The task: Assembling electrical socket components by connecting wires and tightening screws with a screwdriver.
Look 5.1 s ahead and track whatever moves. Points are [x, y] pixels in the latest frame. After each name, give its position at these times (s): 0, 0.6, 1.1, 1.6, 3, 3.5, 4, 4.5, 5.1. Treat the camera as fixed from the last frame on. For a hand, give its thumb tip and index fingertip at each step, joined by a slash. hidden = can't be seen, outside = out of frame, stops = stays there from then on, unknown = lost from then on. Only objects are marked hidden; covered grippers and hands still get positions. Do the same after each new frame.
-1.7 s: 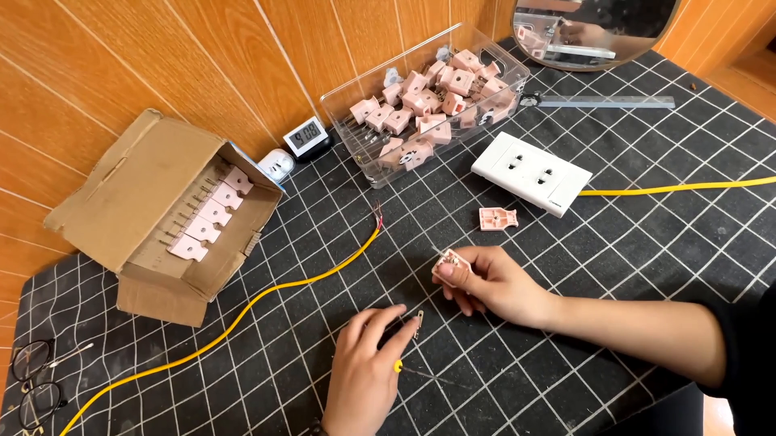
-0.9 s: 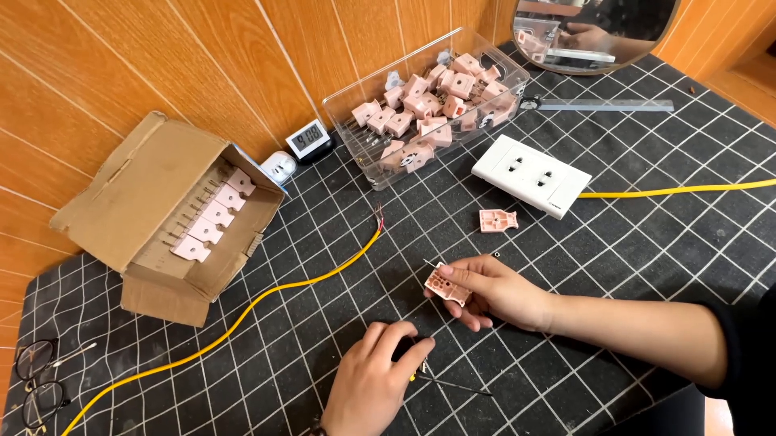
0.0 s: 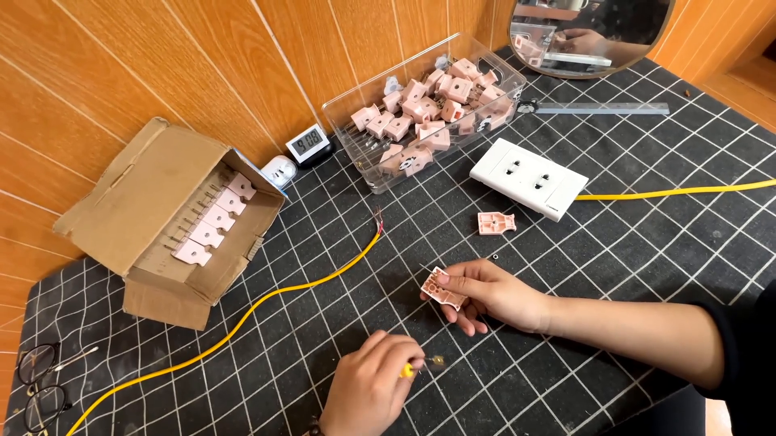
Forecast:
pink plug body with metal prongs: [443, 288] [439, 331] [440, 336] [441, 344] [448, 268] stops
yellow and blue screwdriver: [407, 369] [380, 357] [387, 361] [396, 364] [378, 337] [382, 339] [381, 335] [382, 334] [391, 327]
small metal plug prong: [434, 361] [419, 343] [423, 347] [424, 352] hidden hidden hidden hidden hidden
left hand: [410, 361]/[416, 363] [400, 345]/[401, 341] [405, 348]/[410, 343] [404, 346]/[415, 346] [378, 345]/[374, 331] [384, 347]/[376, 332] [382, 344]/[398, 342] [371, 344]/[372, 321] [391, 344]/[390, 326]
right hand: [438, 279]/[421, 301] [434, 333]/[435, 350] [434, 344]/[435, 356] [435, 360]/[432, 367] [442, 280]/[450, 301] [442, 282]/[453, 302] [443, 288]/[433, 277] [442, 288]/[447, 293] [444, 284]/[455, 297]

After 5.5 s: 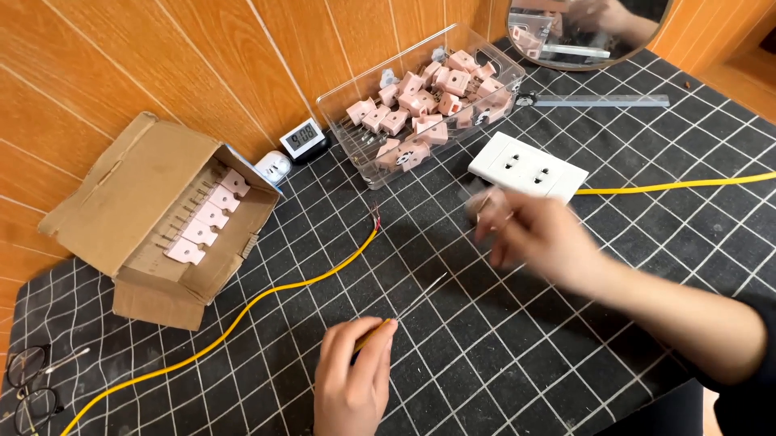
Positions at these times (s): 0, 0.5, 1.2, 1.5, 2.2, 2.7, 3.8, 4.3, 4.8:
pink plug body with metal prongs: [487, 205] [502, 198] [457, 274] [456, 274] [452, 293] [451, 310] [449, 323] [449, 319] [440, 325]
pink plug cover half: [493, 218] [491, 218] [436, 299] [437, 298] [428, 323] [425, 344] stops
yellow and blue screwdriver: [386, 325] [388, 325] [361, 316] stops
left hand: [387, 337]/[394, 323] [386, 332]/[391, 317] [387, 331]/[387, 307] [458, 402]/[451, 335] [430, 353]/[425, 322] [418, 339]/[419, 346] [444, 372]/[410, 309] [435, 351]/[411, 316] [442, 364]/[411, 319]
right hand: [488, 209]/[476, 231] [501, 204]/[500, 225] [456, 289]/[450, 299] [454, 282]/[461, 296] [450, 304]/[441, 312] [445, 318]/[443, 337] [447, 330]/[444, 350] [446, 327]/[436, 341] [443, 326]/[420, 336]

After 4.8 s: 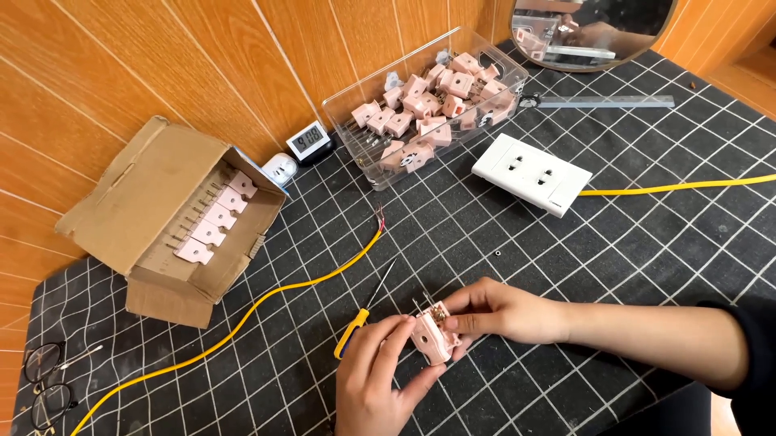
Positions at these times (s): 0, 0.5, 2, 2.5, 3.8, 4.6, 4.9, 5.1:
pink plug body with metal prongs: [441, 326] [442, 340] [457, 308] [449, 348] [436, 355] [431, 337] [435, 328] [446, 283]
pink plug cover half: [429, 339] [437, 345] hidden [449, 349] [436, 359] [434, 342] [437, 333] [448, 286]
left hand: [443, 364]/[413, 320] [451, 360]/[424, 325] [401, 338]/[400, 316] [417, 347]/[416, 319] [423, 353]/[416, 335] [426, 354]/[411, 321] [413, 345]/[402, 323] [367, 340]/[371, 302]
right hand: [444, 327]/[422, 336] [446, 339]/[425, 349] [467, 322]/[465, 311] [454, 364]/[429, 342] [447, 373]/[427, 352] [438, 355]/[417, 341] [443, 347]/[437, 338] [452, 306]/[451, 294]

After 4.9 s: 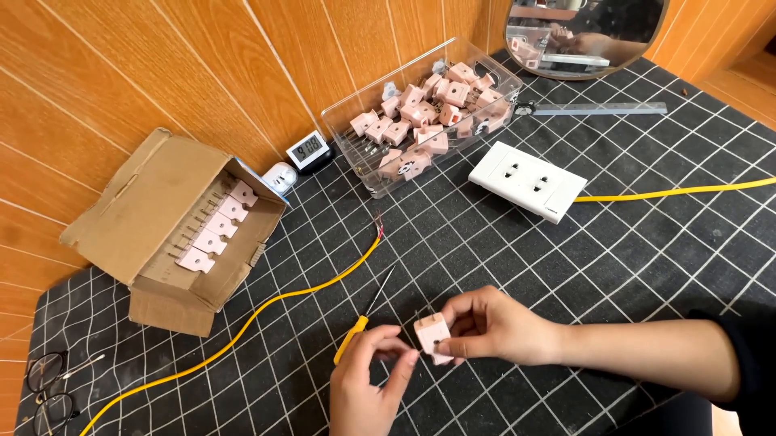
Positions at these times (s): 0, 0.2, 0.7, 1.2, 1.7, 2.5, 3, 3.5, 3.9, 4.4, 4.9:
pink plug body with metal prongs: [433, 334] [443, 289] [448, 264] [448, 267] [446, 270] [445, 272] [443, 275] stops
pink plug cover half: [434, 339] [444, 293] [448, 268] [448, 271] [444, 276] [442, 278] stops
yellow and blue screwdriver: [361, 322] [363, 322] [359, 314] [392, 342] [392, 343] [395, 338] [387, 347] [394, 349] [397, 344] [391, 341] [387, 343]
left hand: [411, 352]/[399, 329] [366, 347]/[369, 309] [369, 330]/[357, 311] [397, 355]/[384, 333] [388, 352]/[385, 337] [392, 356]/[406, 340] [385, 355]/[379, 337] [402, 357]/[388, 344] [408, 357]/[397, 345] [392, 357]/[405, 344] [392, 356]/[381, 329]
right hand: [440, 354]/[435, 344] [449, 313]/[448, 300] [449, 285]/[445, 275] [449, 289]/[449, 281] [449, 297]/[453, 281] [444, 295]/[453, 286] [445, 298]/[450, 287] stops

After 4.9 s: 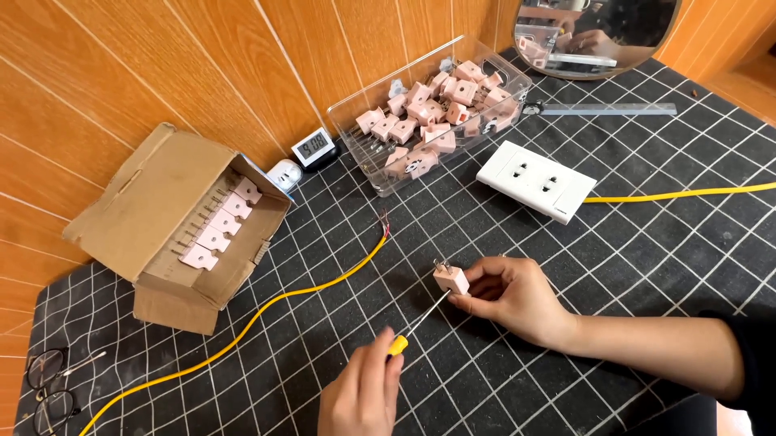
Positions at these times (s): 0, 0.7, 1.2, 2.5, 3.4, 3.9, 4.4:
pink plug body with metal prongs: [452, 280] [451, 282] [450, 283] [457, 259] [451, 265] [452, 274] [451, 289]
pink plug cover half: [449, 285] [449, 287] [448, 288] [458, 264] [449, 271] [448, 278] [448, 293]
left hand: [403, 359]/[392, 331] [408, 358]/[400, 340] [401, 362]/[416, 369] [402, 364]/[407, 337] [394, 350]/[421, 343] [404, 350]/[404, 327] [413, 358]/[407, 339]
right hand: [453, 304]/[457, 289] [453, 306]/[457, 293] [453, 307]/[454, 293] [462, 287]/[452, 267] [460, 297]/[449, 263] [458, 299]/[450, 272] [457, 314]/[451, 292]

